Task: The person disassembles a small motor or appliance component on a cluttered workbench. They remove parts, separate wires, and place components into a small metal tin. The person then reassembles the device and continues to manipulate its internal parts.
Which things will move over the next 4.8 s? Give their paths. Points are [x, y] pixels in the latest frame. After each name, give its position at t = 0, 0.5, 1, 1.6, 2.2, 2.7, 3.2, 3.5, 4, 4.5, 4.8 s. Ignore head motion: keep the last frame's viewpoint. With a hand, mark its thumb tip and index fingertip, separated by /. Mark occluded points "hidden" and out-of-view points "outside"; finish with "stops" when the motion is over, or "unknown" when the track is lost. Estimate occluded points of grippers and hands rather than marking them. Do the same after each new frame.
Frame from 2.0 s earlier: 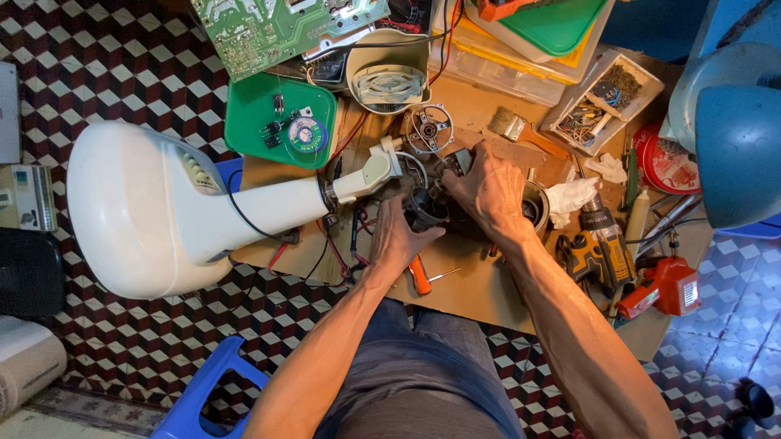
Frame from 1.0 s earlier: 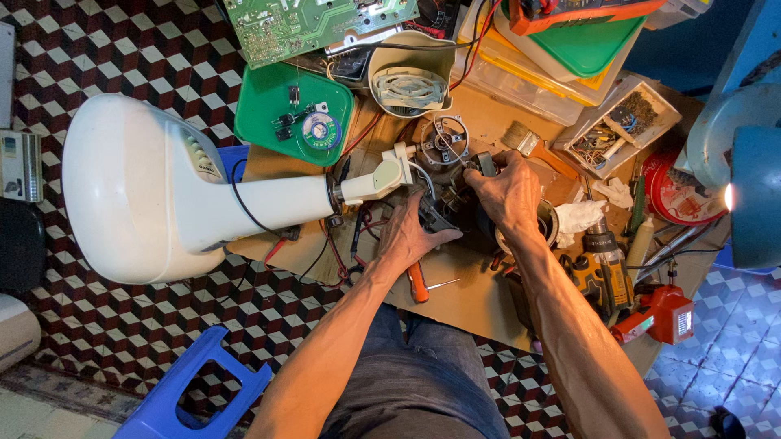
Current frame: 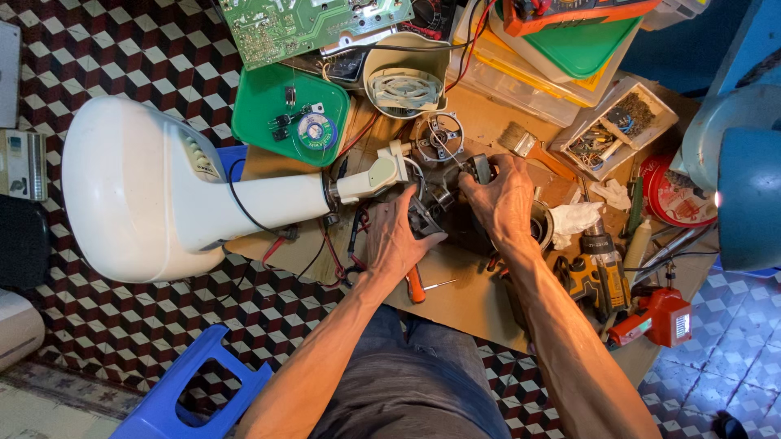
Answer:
motor stator with copper windings: [482, 174] [466, 187] [466, 187] [467, 187] [464, 190] [463, 190] [461, 190] [463, 190] [470, 189] stops
motor rotor with shaft and housing: [426, 212] [422, 220] [425, 221] [426, 219] [414, 228] [417, 230] [416, 229] [419, 230] stops
left hand: [444, 240]/[412, 186] [419, 252]/[405, 203] [439, 244]/[418, 230] [426, 224]/[422, 221] [413, 218]/[405, 224] [421, 222]/[415, 217] [417, 222]/[405, 216] [419, 232]/[415, 223] [416, 221]/[413, 212] [419, 212]/[416, 204] [422, 240]/[418, 222]
right hand: [466, 177]/[491, 162] [450, 197]/[473, 172] [449, 196]/[475, 180] [452, 197]/[479, 185] [450, 198]/[474, 184] [449, 199]/[474, 186] [447, 200]/[473, 185] [448, 199]/[474, 184] [454, 197]/[480, 184] stops

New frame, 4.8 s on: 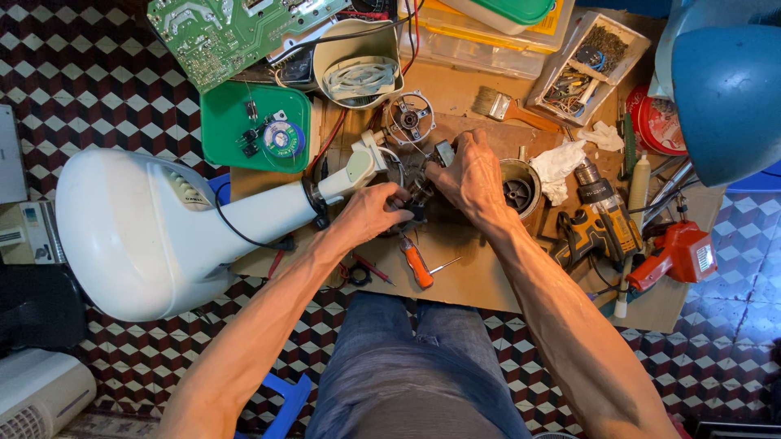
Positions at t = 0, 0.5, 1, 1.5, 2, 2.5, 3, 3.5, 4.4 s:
motor stator with copper windings: [447, 157] [448, 157] [449, 155] [450, 153] [448, 153] [449, 153] [449, 146] [486, 148] [530, 186]
motor rotor with shaft and housing: [410, 204] [419, 204] [416, 203] [421, 193] [417, 193] [407, 197] [396, 200] [388, 202] [429, 199]
left hand: [410, 217]/[404, 200] [428, 221]/[418, 206] [402, 169]/[399, 161] [437, 213]/[407, 178] [430, 209]/[407, 184] [412, 217]/[395, 193] [407, 218]/[387, 186] [402, 212]/[375, 187] [444, 220]/[425, 190]
right hand: [434, 169]/[457, 146] [434, 168]/[458, 145] [435, 166]/[457, 145] [434, 165]/[458, 144] [433, 164]/[454, 138] [428, 166]/[451, 137] [433, 160]/[456, 134] [465, 151]/[487, 142] [515, 185]/[540, 177]

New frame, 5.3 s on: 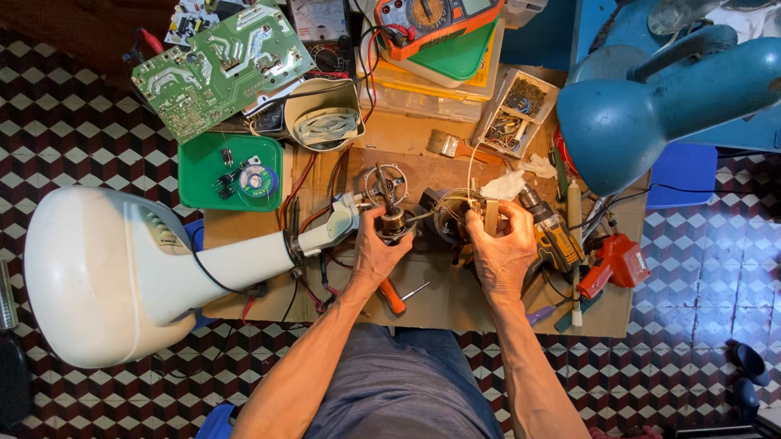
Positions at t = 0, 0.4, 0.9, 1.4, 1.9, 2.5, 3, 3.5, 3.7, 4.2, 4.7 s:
white fan base and neck: [140, 273] [139, 277] [157, 268] stops
motor stator with copper windings: [486, 216] [481, 216] [475, 216] [476, 218] [472, 218] [474, 213] [476, 211] [470, 212] [480, 211] [466, 221] [466, 217]
motor rotor with shaft and housing: [392, 221] [382, 195] [407, 186] stops
left hand: [411, 234]/[383, 208] [393, 208]/[369, 183] [416, 233]/[406, 218] [428, 222]/[424, 206] [454, 237]/[450, 191] [455, 223]/[480, 189] [461, 227]/[479, 193] [469, 243]/[469, 193] [477, 240]/[476, 191] [482, 246]/[482, 192] [490, 235]/[481, 180]
right hand: [472, 214]/[495, 206] [467, 214]/[492, 204] [463, 216]/[491, 205] [464, 216]/[490, 205] [462, 215]/[490, 203] [467, 215]/[494, 201] [469, 219]/[493, 201] [461, 223]/[483, 201] [466, 221]/[489, 200] [610, 194]/[612, 197] [599, 155]/[603, 166]

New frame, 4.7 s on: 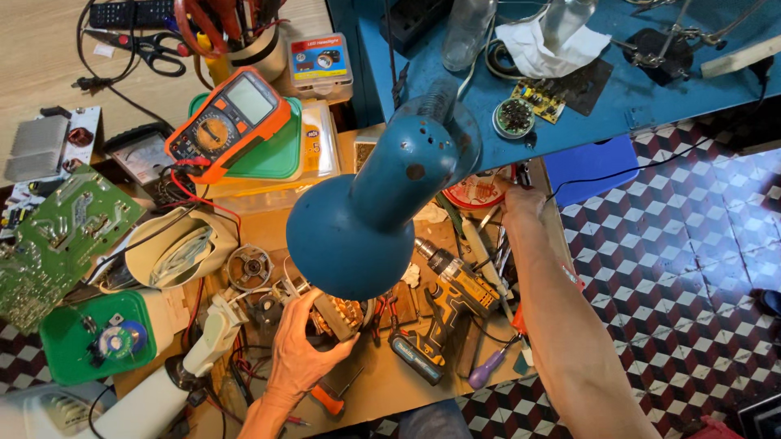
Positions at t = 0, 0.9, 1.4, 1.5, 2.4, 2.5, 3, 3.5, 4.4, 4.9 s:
motor stator with copper windings: [336, 313] [330, 293] [303, 281] [301, 283] [345, 289] [347, 287] [352, 286] [352, 286] [353, 278] [348, 279]
round red and gold tin lid: [477, 189] [491, 187] [379, 316] [371, 315] [356, 281] [355, 281] [353, 287] stops
left hand: [351, 334]/[319, 284] [345, 315]/[310, 268] [315, 308]/[291, 262] [309, 310]/[287, 262] [353, 318]/[320, 272] [355, 316]/[319, 271] [294, 322]/[279, 293] [321, 330]/[311, 310] [362, 344]/[354, 314] [325, 319]/[325, 302]
right hand: [497, 176]/[508, 183] [514, 203]/[527, 185] [406, 361]/[383, 343] [402, 356]/[376, 337] [380, 350]/[363, 323] [377, 351]/[362, 326] [383, 321]/[384, 298] [387, 371]/[393, 345] [352, 312]/[359, 279] [348, 317]/[360, 284]

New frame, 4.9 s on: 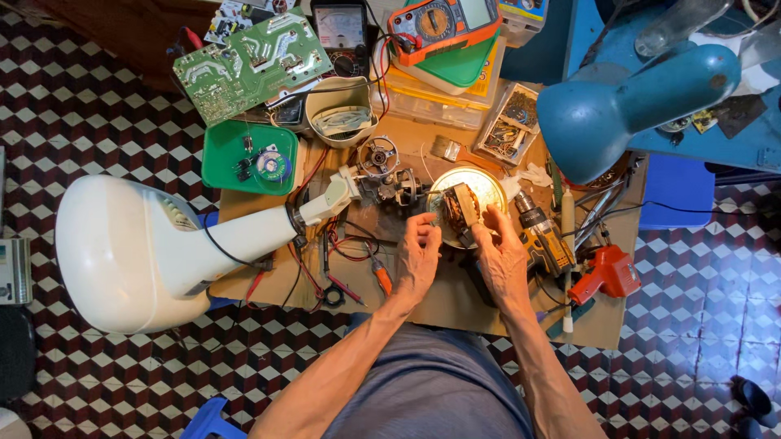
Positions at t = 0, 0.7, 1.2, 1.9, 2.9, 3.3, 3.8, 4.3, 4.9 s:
motor stator with copper windings: [461, 207] [462, 211] [456, 204] [462, 207] [464, 208] [467, 208] [469, 209] [469, 222] [463, 220]
motor rotor with shaft and housing: [402, 189] [402, 189] [402, 189] [402, 189] [414, 199] [402, 196] [414, 207] [401, 210] [401, 210]
round red and gold tin lid: [467, 207] [467, 207] [467, 207] [467, 207] [467, 207] [467, 207] [467, 207] [474, 223] [465, 228]
left hand: [437, 229]/[434, 219] [373, 225]/[366, 215] [397, 230]/[392, 224] [381, 211]/[373, 207] [425, 218]/[409, 181] [413, 208]/[392, 183] [429, 231]/[408, 200] [434, 227]/[432, 217] [436, 214]/[437, 212]
right hand: [477, 226]/[488, 207] [442, 224]/[488, 191] [432, 209]/[450, 176] [441, 205]/[448, 197] [443, 198]/[449, 189] [448, 198]/[456, 191] [448, 204]/[452, 180] [512, 220]/[512, 209] [487, 224]/[496, 212]

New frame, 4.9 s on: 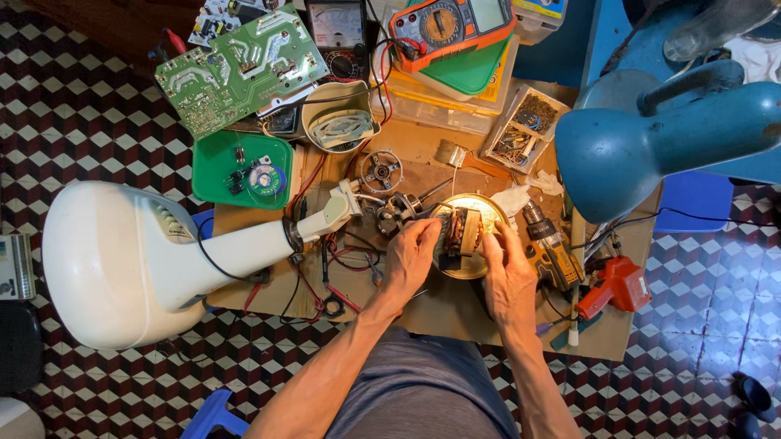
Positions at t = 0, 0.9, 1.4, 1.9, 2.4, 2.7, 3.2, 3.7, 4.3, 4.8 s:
left hand: [435, 226]/[436, 220] [442, 223]/[447, 226] [431, 226]/[445, 224] [425, 237]/[436, 226] [426, 238]/[432, 225] [430, 242]/[438, 233] [416, 223]/[417, 206] [414, 212]/[412, 210] [422, 202]/[417, 200] [425, 216]/[421, 214]
right hand: [491, 240]/[500, 224] [481, 243]/[496, 221] [447, 234]/[496, 215] [442, 221]/[480, 222] [452, 218]/[474, 218] [455, 217]/[468, 219] [470, 226]/[468, 225] [475, 226]/[465, 224] [481, 224]/[468, 221] [485, 228]/[477, 225]

